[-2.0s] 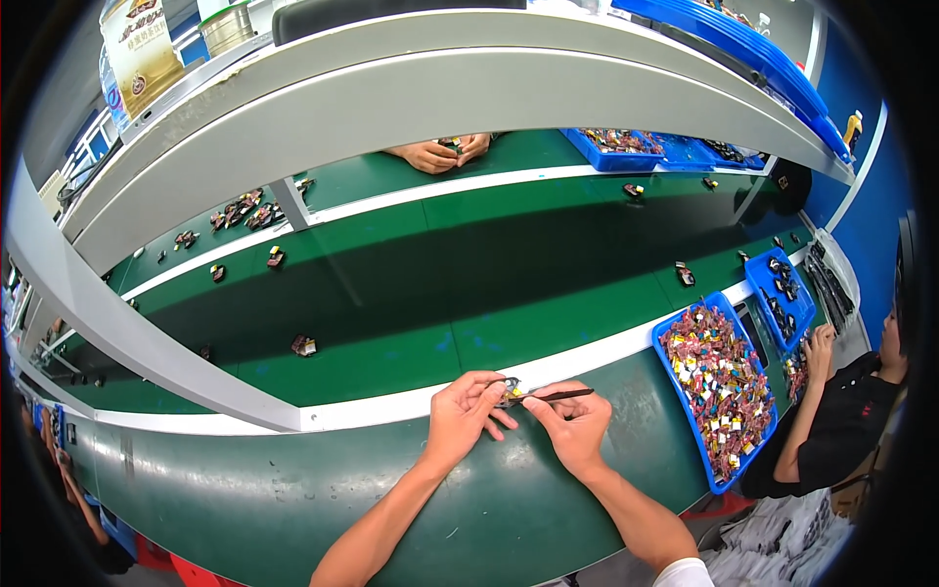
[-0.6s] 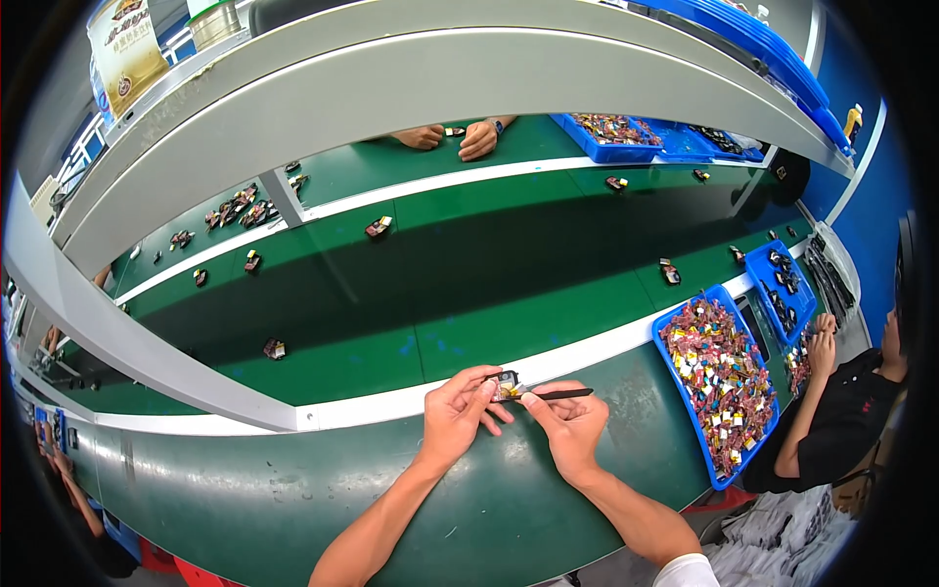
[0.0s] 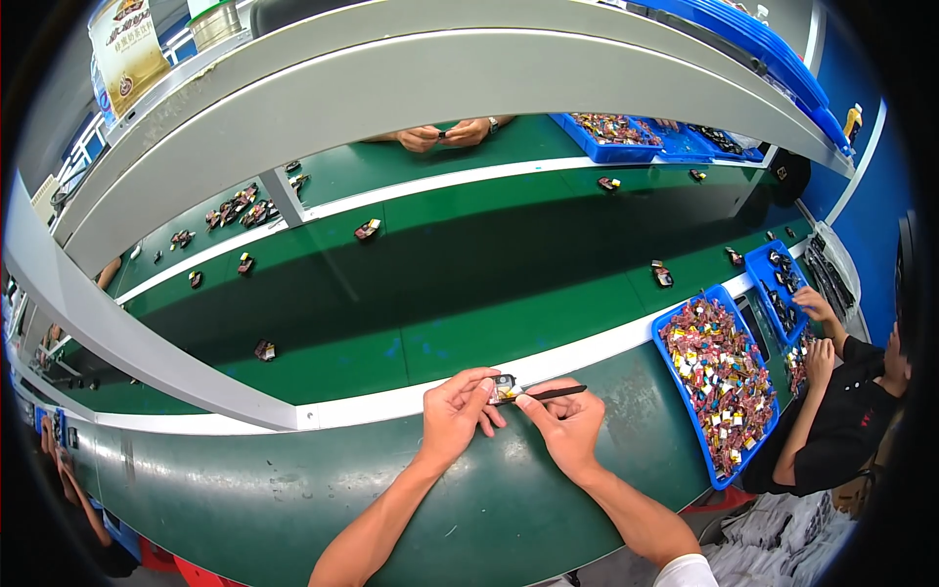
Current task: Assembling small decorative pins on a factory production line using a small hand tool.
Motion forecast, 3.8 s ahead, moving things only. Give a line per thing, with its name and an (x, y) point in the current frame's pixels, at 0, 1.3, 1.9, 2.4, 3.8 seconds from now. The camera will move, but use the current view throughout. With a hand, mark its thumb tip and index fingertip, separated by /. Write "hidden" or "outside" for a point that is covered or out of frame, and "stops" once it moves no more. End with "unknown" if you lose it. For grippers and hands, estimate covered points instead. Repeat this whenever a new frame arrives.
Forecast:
black tweezers: (553, 393) (539, 414) (529, 421) (545, 399) (532, 401)
small black wired component: (503, 387) (499, 386) (491, 391) (425, 335) (332, 342)
left hand: (489, 382)/(499, 373) (495, 390)/(501, 372) (497, 392)/(497, 386) (430, 332)/(431, 328) (590, 290)/(588, 280)
right hand: (525, 396)/(532, 392) (517, 407)/(520, 408) (513, 414)/(514, 415) (523, 395)/(532, 394) (520, 395)/(525, 391)

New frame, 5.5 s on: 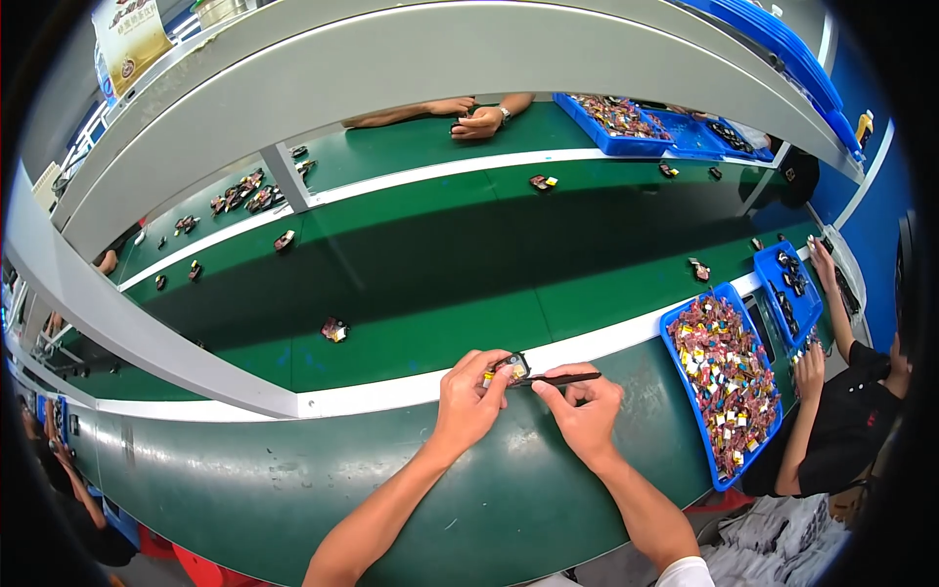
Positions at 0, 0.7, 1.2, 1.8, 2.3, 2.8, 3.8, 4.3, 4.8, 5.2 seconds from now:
black tweezers: (565, 379) (570, 373) (570, 376) (566, 378) (565, 380) (561, 379) (545, 398) (542, 405) (539, 401) (546, 387)
small black wired component: (512, 370) (518, 373) (521, 377) (520, 380) (522, 377) (518, 379) (515, 377) (512, 379) (503, 374) (373, 311)
left hand: (509, 367)/(511, 357) (512, 372)/(516, 361) (511, 376)/(520, 361) (511, 377)/(520, 361) (507, 376)/(519, 361) (508, 377)/(519, 366) (510, 375)/(516, 363) (509, 379)/(513, 364) (497, 371)/(500, 359) (370, 302)/(354, 296)
right hand: (541, 382)/(552, 375) (544, 381)/(552, 370) (540, 382)/(549, 377) (538, 385)/(546, 380) (536, 385)/(545, 378) (534, 385)/(543, 378) (527, 396)/(533, 395) (526, 399)/(528, 404) (523, 396)/(529, 396) (532, 383)/(541, 377)

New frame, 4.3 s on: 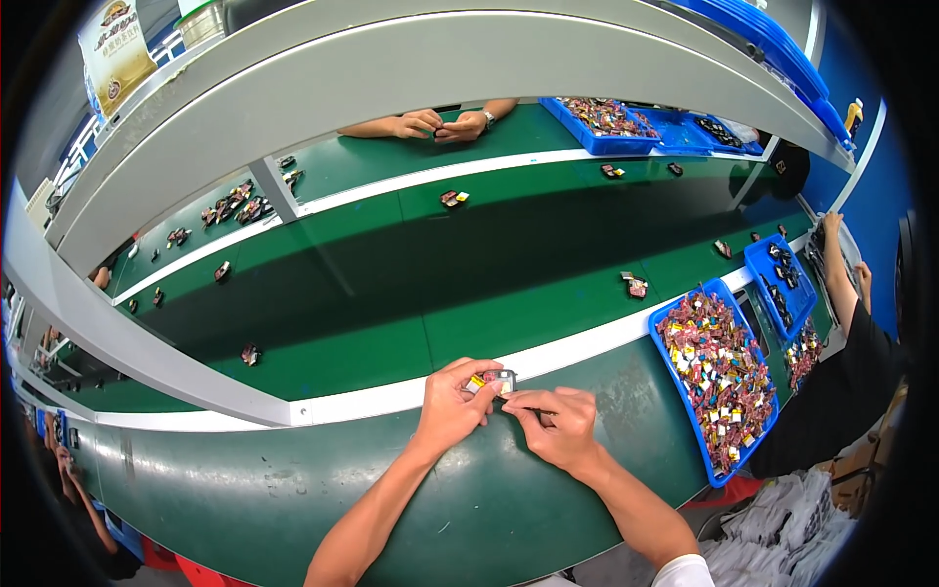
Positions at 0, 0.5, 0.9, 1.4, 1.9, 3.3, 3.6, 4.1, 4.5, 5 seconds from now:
black tweezers: (531, 408) (528, 403) (535, 390) (519, 408) (518, 411) (557, 373) (551, 376) (553, 375) (555, 376) (554, 382)
small black wired component: (499, 383) (490, 378) (361, 319) (327, 332) stops
small black wired component: (634, 285) (634, 285) (634, 285) (634, 285) (628, 293) (494, 385) (494, 390) (500, 389) (509, 387) (509, 384)
left hand: (498, 382)/(502, 368) (486, 375)/(489, 363) (359, 310)/(342, 305) (518, 291)/(516, 296) (596, 300)/(576, 307) (483, 376)/(481, 376) (486, 379)/(485, 383) (489, 379)/(491, 381) (493, 373)/(500, 373) (493, 373)/(504, 369)
right hand: (515, 402)/(517, 407) (512, 399)/(518, 399) (521, 386)/(529, 380) (505, 403)/(511, 401) (506, 404)/(509, 399) (530, 380)/(540, 372) (526, 385)/(534, 377) stops

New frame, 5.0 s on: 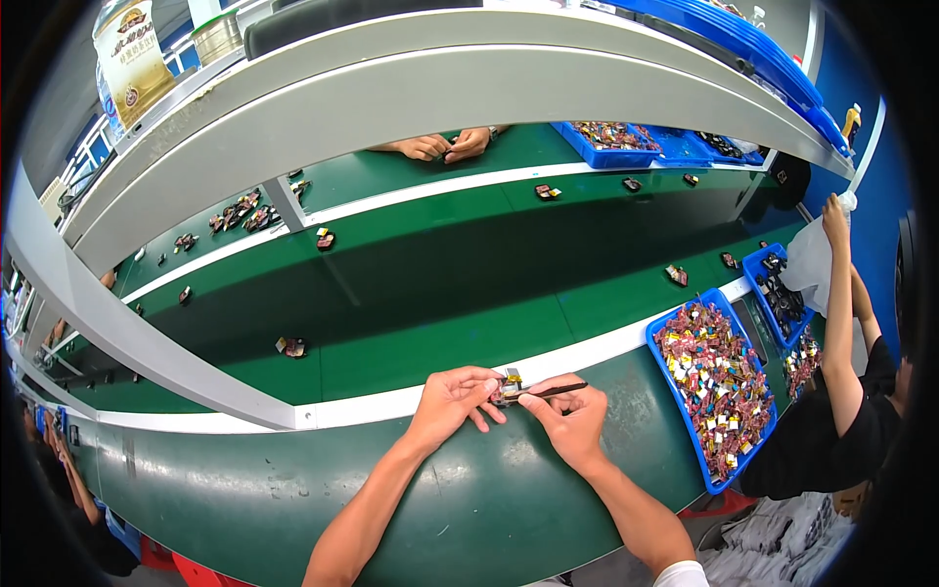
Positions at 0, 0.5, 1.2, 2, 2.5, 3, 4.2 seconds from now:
black tweezers: (553, 390) (553, 392) (554, 394) (545, 398) (546, 403) (537, 417) (535, 398)
small black wired component: (506, 387) (507, 385) (506, 388) (501, 391) (503, 392) (504, 393) (381, 306)
right hand: (526, 395)/(534, 390) (526, 395)/(534, 390) (525, 397)/(533, 393) (522, 401)/(528, 395) (520, 405)/(526, 399) (522, 410)/(522, 414) (519, 394)/(527, 391)

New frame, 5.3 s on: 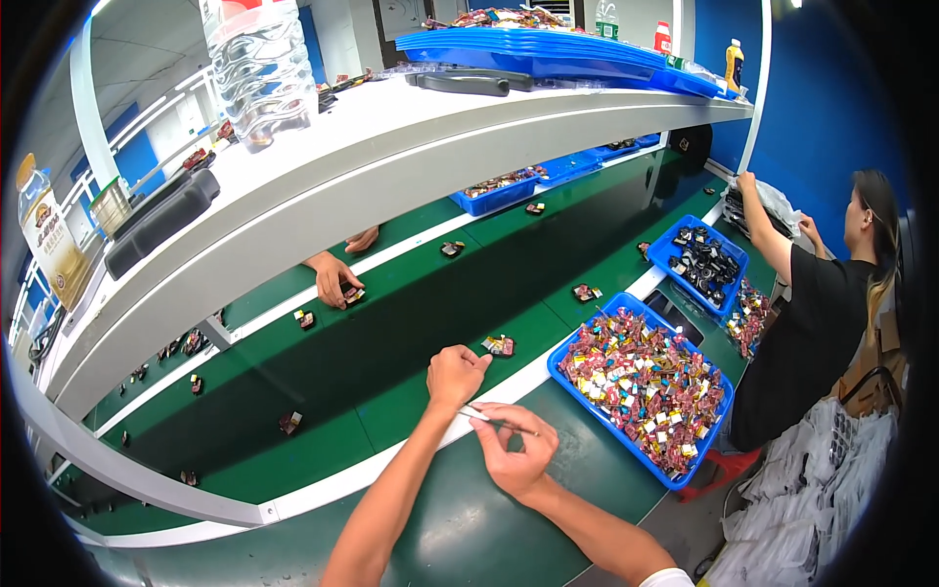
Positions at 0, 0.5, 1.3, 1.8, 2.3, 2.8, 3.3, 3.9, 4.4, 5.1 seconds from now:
black tweezers: (494, 421) (492, 419) (504, 405) (481, 421) (466, 435) (466, 439) stops
small black wired component: (500, 346) (494, 359) (433, 389) (357, 470) (347, 477) (351, 474) stops
left hand: (488, 360)/(477, 369) (483, 356)/(478, 361) (432, 379)/(426, 386) (390, 440)/(393, 442) (403, 453)/(413, 452) (412, 460)/(419, 455) stops
right hand: (475, 420)/(487, 412) (472, 417)/(482, 409) (478, 410)/(487, 403) (463, 428)/(472, 418) (451, 446)/(458, 434) (447, 453)/(454, 441) (447, 459)/(451, 446) stops

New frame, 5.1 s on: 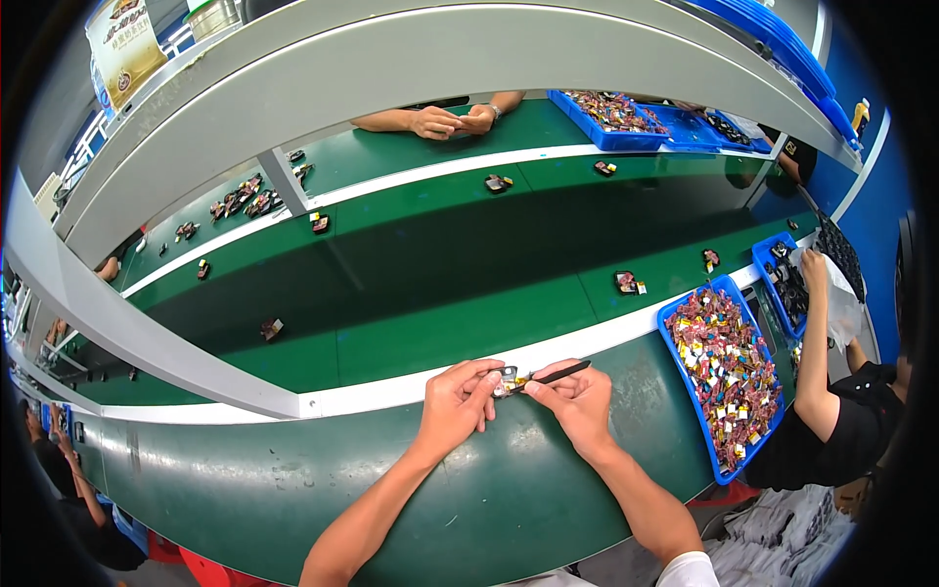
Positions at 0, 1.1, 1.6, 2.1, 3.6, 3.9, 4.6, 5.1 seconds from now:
black tweezers: (558, 374) (557, 390) (552, 395) (551, 391) (548, 401) (547, 404) (540, 409) (557, 380)
small black wired component: (508, 382) (510, 389) (511, 388) (510, 393) (509, 389) (510, 385) (508, 384) (413, 305)
left hand: (496, 377)/(503, 366) (497, 380)/(508, 372) (496, 380)/(508, 373) (497, 382)/(507, 378) (493, 376)/(504, 375) (505, 387)/(506, 373) (503, 383)/(502, 374) (410, 303)/(408, 300)
right hand: (530, 385)/(538, 374) (529, 396)/(535, 397) (525, 398)/(534, 402) (524, 399)/(535, 402) (521, 402)/(528, 397) (521, 402)/(526, 401) (520, 402)/(521, 406) (536, 379)/(544, 370)

